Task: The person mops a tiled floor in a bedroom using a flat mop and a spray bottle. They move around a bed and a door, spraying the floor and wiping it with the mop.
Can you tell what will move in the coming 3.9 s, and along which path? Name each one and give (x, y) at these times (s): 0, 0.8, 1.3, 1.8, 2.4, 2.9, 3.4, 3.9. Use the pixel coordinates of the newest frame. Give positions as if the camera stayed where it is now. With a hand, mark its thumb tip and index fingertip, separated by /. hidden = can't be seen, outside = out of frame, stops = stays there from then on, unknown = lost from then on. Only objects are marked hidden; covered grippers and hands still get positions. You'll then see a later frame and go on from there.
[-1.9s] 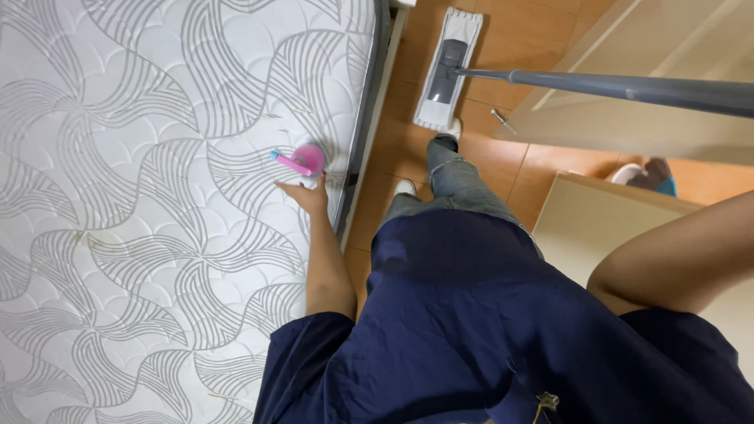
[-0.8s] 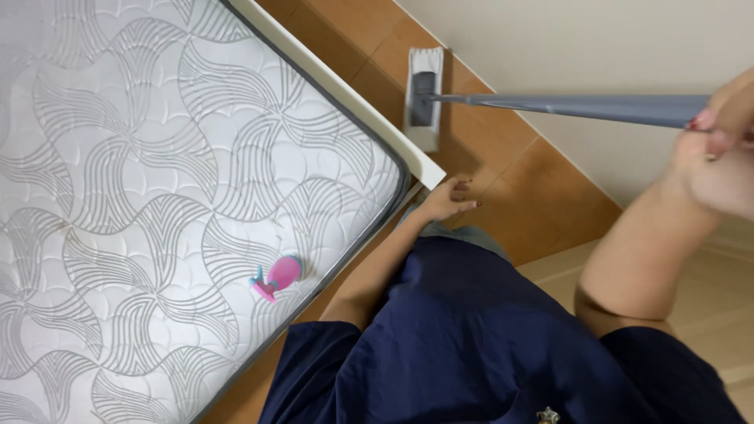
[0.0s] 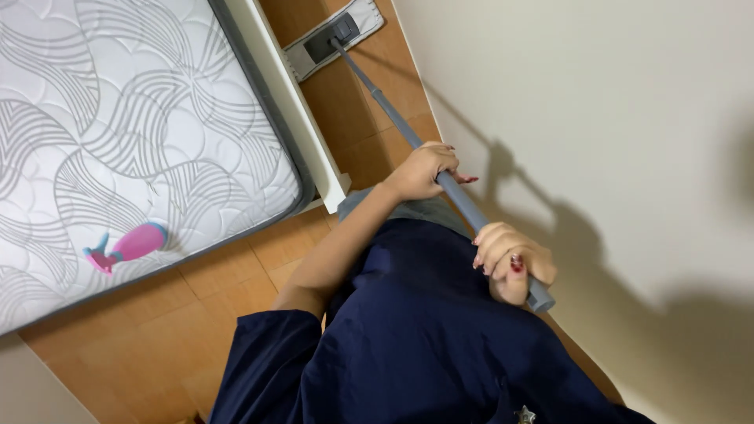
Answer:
flat mop with grey handle: (412, 139) (346, 2) outside outside outside outside outside outside
left hand: (464, 178)/(449, 174) (394, 49)/(389, 53) outside outside outside outside outside outside
right hand: (513, 258)/(498, 276) (386, 73)/(393, 90) outside outside outside outside outside outside

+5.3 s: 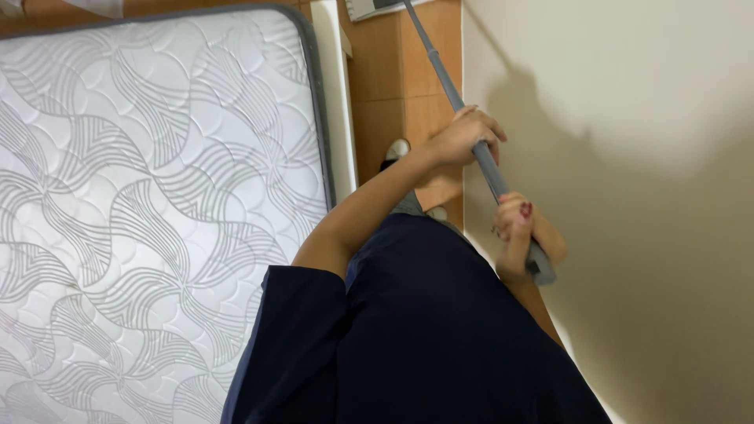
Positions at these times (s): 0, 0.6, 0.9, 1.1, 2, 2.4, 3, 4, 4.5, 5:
flat mop with grey handle: (455, 101) (471, 152) (444, 65) (446, 48) (480, 222) (433, 147) (454, 259) (455, 293) (444, 309) (457, 422)
left hand: (484, 158)/(492, 162) (486, 203)/(501, 216) (457, 109)/(462, 113) (449, 91)/(466, 98) (487, 263)/(504, 269) (434, 174)/(452, 176) (464, 274)/(487, 270) (468, 312)/(485, 314) (459, 297)/(474, 289) outside
right hand: (529, 211)/(508, 233) (541, 276)/(522, 290) (469, 148)/(458, 162) (480, 131)/(463, 146) (557, 373)/(536, 383) (451, 256)/(444, 264) (489, 396)/(479, 397) outside outside outside

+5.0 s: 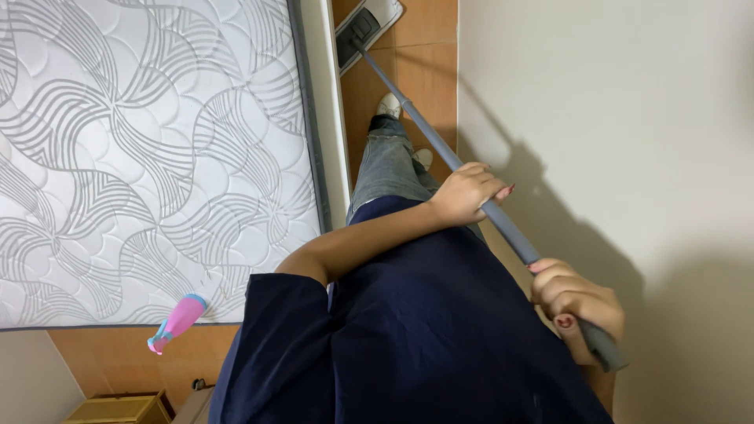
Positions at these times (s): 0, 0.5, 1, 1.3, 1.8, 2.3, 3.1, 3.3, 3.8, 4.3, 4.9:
flat mop with grey handle: (438, 145) (405, 96) (432, 112) (460, 138) (402, 36) (441, 102) (427, 39) (453, 90) (458, 105) (443, 96) (430, 158)
left hand: (507, 193)/(500, 192) (445, 144)/(453, 139) (466, 158)/(469, 154) (516, 219)/(510, 215) (427, 92)/(428, 91) (471, 174)/(483, 176) (447, 88)/(456, 94) (478, 156)/(491, 159) (471, 154)/(480, 154) (458, 140)/(461, 122) (450, 217)/(452, 214)
right hand: (565, 314)/(557, 320) (456, 226)/(451, 225) (495, 239)/(493, 249) (536, 312)/(534, 320) (437, 161)/(439, 166) (489, 255)/(487, 242) (460, 158)/(464, 164) (500, 235)/(501, 243) (493, 223)/(492, 235) (465, 222)/(467, 225) (465, 291)/(450, 284)

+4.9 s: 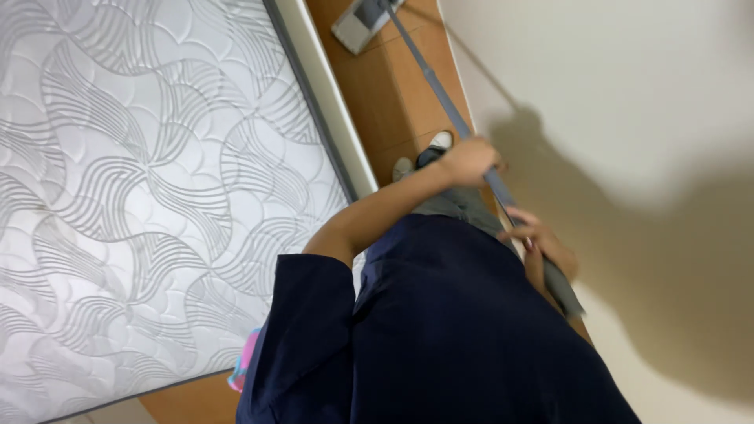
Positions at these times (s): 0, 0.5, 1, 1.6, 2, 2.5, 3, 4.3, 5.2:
flat mop with grey handle: (452, 115) (428, 131) (509, 276) (496, 251) (470, 209) (513, 291) (541, 353) (592, 359) (543, 372)
left hand: (490, 174)/(491, 171) (456, 157)/(451, 154) (553, 308)/(535, 302) (520, 289)/(524, 287) (467, 207)/(477, 209) (537, 296)/(539, 291) (577, 354)/(579, 351) (624, 365)/(615, 358) (535, 318)/(524, 321)
right hand: (533, 233)/(513, 232) (456, 237)/(458, 243) (586, 414)/(575, 419) (550, 344)/(542, 337) (501, 291)/(501, 300) (595, 402)/(587, 405) outside outside outside

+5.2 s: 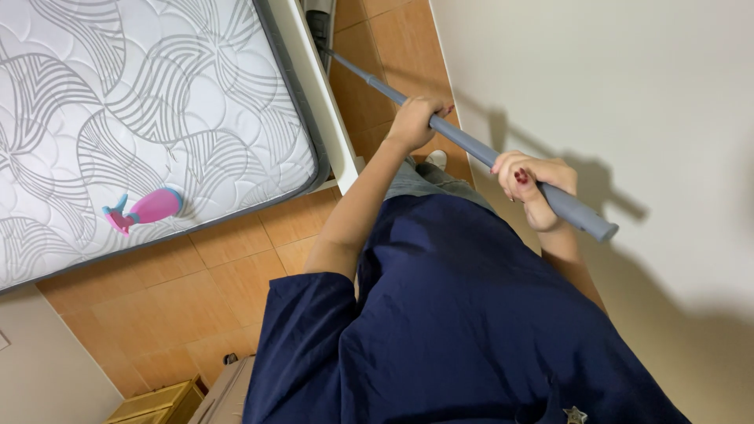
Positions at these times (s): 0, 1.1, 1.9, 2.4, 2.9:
flat mop with grey handle: (442, 126) (474, 200) (481, 226) (458, 247) (482, 230)
left hand: (451, 110)/(440, 120) (482, 171)/(467, 178) (505, 195)/(487, 198) (484, 214)/(473, 215) (498, 209)/(488, 207)
right hand: (521, 174)/(521, 197) (541, 335)/(565, 314) (475, 345)/(511, 357) (456, 386)/(485, 386) (485, 331)/(492, 337)

